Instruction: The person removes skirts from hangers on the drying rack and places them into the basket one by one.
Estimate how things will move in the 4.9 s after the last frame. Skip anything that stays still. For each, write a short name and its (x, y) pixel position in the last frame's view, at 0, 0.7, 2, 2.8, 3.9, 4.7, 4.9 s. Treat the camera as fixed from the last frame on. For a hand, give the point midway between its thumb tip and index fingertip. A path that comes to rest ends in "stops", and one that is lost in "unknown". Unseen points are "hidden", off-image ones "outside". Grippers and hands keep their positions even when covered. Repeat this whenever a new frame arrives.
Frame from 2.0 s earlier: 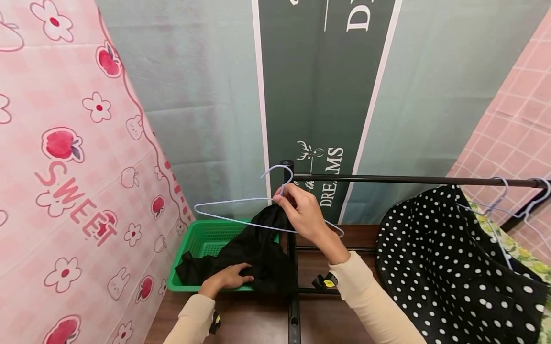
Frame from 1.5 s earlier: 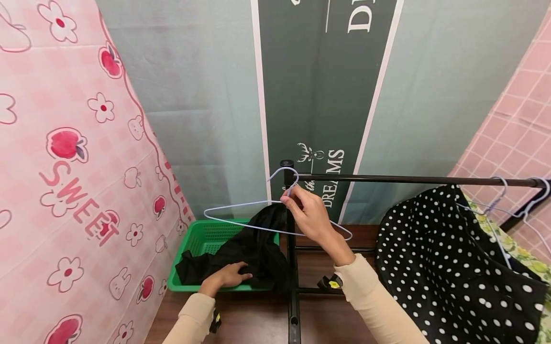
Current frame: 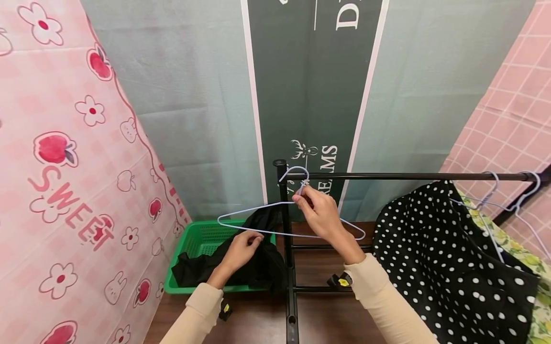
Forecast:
light blue wire hanger: (291, 214) (302, 215) (334, 215) (350, 214) (376, 216) (384, 209) (386, 209)
left hand: (267, 240) (278, 230) (286, 222) (296, 222) stops
right hand: (301, 200) (311, 201) (347, 199) (363, 199) (389, 203) (396, 197) (399, 197)

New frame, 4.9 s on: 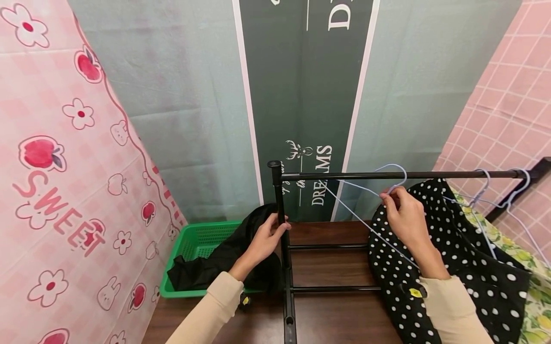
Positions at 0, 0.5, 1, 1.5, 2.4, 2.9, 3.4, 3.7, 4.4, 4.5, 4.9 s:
light blue wire hanger: (381, 208) (384, 210) (389, 211) (395, 212) (401, 214) (404, 217) stops
right hand: (393, 196) (396, 195) (403, 195) (411, 196) (417, 200) (416, 203) (426, 200) (437, 200) (473, 205) (478, 205) (484, 209)

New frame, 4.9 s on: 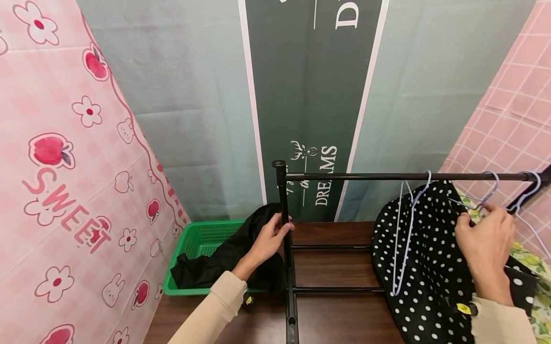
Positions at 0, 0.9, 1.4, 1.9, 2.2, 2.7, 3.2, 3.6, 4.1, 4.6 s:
light blue notched wire hanger: (480, 206) (480, 208) (482, 207) (487, 205) (493, 204) (497, 204) (494, 201) (484, 200) (469, 197) (457, 198)
black polka dot skirt: (441, 268) (446, 267) (448, 266) (445, 263) (440, 265) (441, 265) (433, 271) (420, 271) (395, 265) (396, 274)
right hand: (492, 212) (490, 212) (491, 212) (498, 211) (504, 210) (510, 208) (504, 203) (495, 203) (481, 198) (468, 200)

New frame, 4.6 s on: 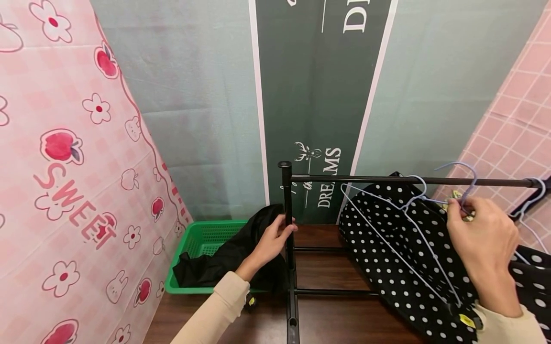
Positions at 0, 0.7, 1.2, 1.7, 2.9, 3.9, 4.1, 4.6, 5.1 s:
light blue notched wire hanger: (461, 203) (435, 202) (419, 200) (400, 199) (375, 197) (411, 194) (416, 193) (428, 198) (440, 200)
black polka dot skirt: (425, 266) (415, 264) (406, 263) (396, 262) (382, 261) (401, 262) (405, 262) (411, 264) (419, 264)
right hand: (470, 205) (442, 203) (425, 200) (406, 198) (381, 196) (420, 193) (424, 194) (434, 195) (445, 196)

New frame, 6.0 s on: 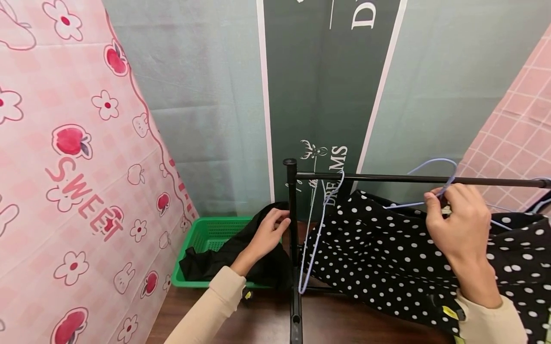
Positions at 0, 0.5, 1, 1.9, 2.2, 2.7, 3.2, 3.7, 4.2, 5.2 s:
light blue notched wire hanger: (438, 199) (425, 196) (415, 198) (388, 193) (378, 192) (363, 190) (361, 189) (363, 188) (365, 188) (371, 188)
black polka dot skirt: (420, 264) (408, 261) (397, 263) (376, 257) (367, 255) (352, 253) (347, 252) (341, 251) (336, 251) (324, 250)
left hand: (296, 219) (293, 216) (300, 216) (310, 214) (303, 210) (294, 202) (289, 201) (282, 198) (276, 198) (265, 195)
right hand: (442, 194) (429, 191) (418, 193) (392, 193) (382, 190) (369, 188) (368, 186) (371, 187) (371, 188) (381, 187)

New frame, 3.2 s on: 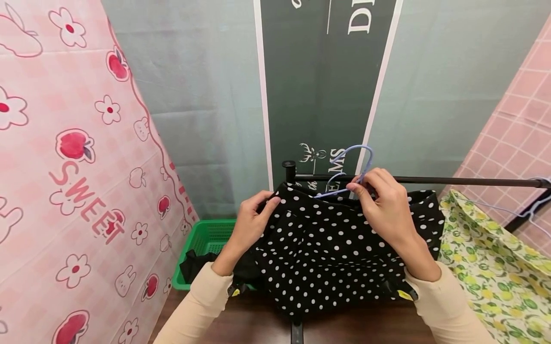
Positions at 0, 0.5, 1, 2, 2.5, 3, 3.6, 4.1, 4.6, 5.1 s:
light blue notched wire hanger: (356, 188) (358, 188) (360, 188) (366, 187) (367, 187) (367, 182) (367, 173) (366, 168) (370, 170) (377, 186)
black polka dot skirt: (343, 250) (337, 250) (332, 250) (321, 249) (313, 247) (303, 251) (296, 255) (294, 258) (291, 268) (277, 266)
left hand: (286, 201) (279, 199) (274, 199) (263, 196) (257, 190) (253, 189) (254, 191) (258, 196) (264, 203) (250, 195)
right hand: (363, 186) (365, 186) (366, 188) (375, 186) (375, 186) (382, 182) (386, 174) (386, 166) (392, 168) (393, 184)

